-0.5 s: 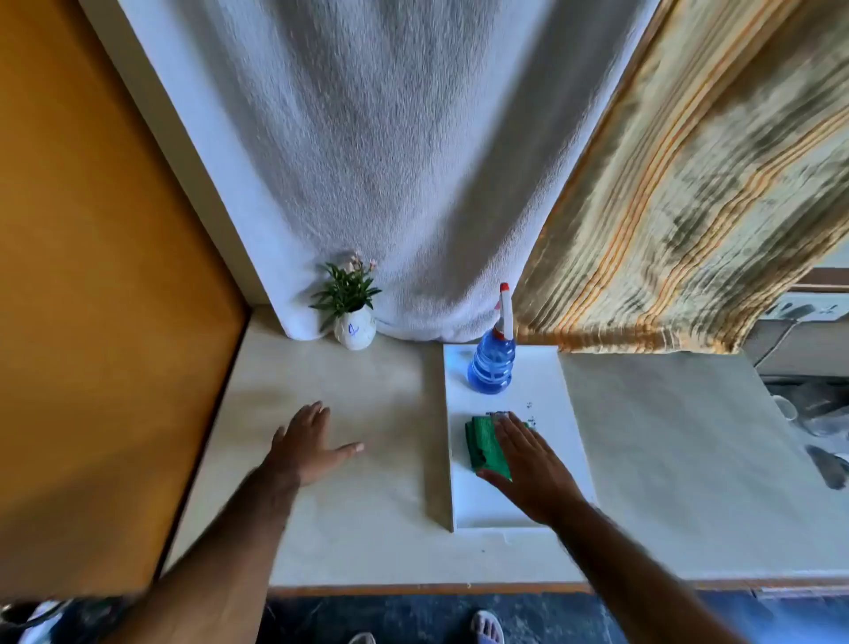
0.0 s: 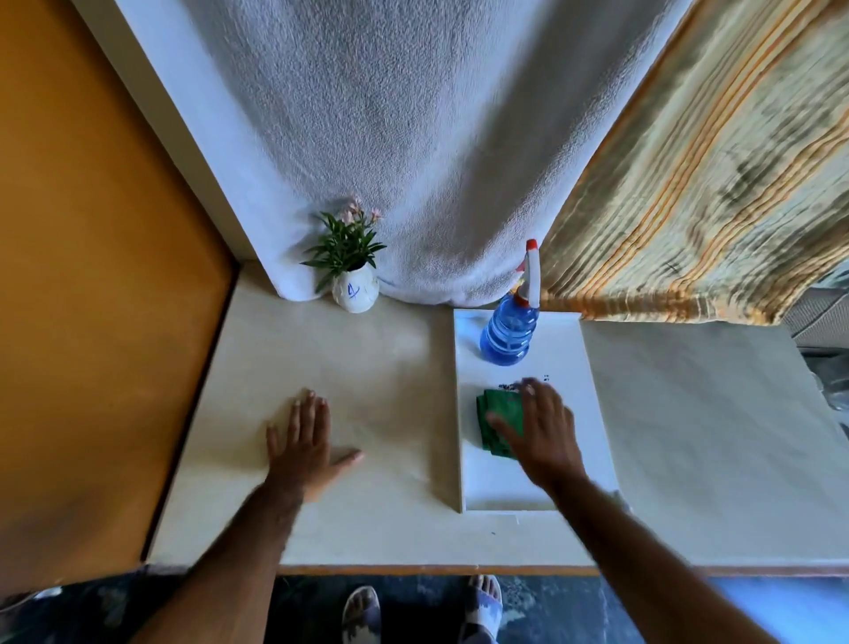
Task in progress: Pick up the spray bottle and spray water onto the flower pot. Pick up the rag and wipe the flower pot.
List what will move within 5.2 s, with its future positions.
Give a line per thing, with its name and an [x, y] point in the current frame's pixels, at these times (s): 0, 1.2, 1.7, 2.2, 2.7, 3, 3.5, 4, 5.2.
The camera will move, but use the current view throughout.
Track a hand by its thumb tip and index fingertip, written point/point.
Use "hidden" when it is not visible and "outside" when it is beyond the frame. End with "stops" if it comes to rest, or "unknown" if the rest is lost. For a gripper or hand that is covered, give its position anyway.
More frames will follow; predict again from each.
blue spray bottle: [512, 323] [440, 341] [401, 388] [399, 385] [399, 387] [400, 387] [406, 386] [503, 298] [519, 322]
right hand: [494, 409]/[521, 384] [408, 292]/[417, 280] [359, 333]/[369, 338] [365, 334]/[371, 343] [368, 335]/[372, 343] [361, 329]/[370, 342] [384, 328]/[388, 333] [493, 251]/[504, 247] [497, 470]/[511, 415]

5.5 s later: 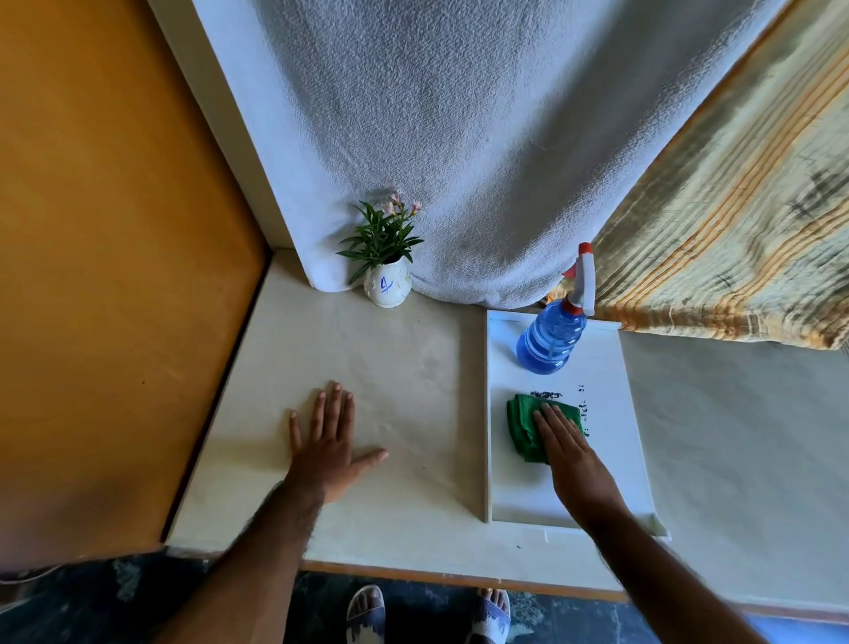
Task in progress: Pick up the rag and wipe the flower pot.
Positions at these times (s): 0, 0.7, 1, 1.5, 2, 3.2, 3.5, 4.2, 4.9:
folded green rag: [543, 428] [376, 299] [377, 312] [370, 300] [372, 295] [374, 308] [357, 295] [397, 320] [544, 434]
right hand: [565, 458]/[544, 414] [390, 307]/[374, 292] [395, 321]/[378, 309] [386, 306]/[364, 295] [390, 301]/[370, 288] [396, 313]/[372, 301] [380, 300]/[356, 289] [425, 329]/[403, 308] [514, 474]/[545, 419]

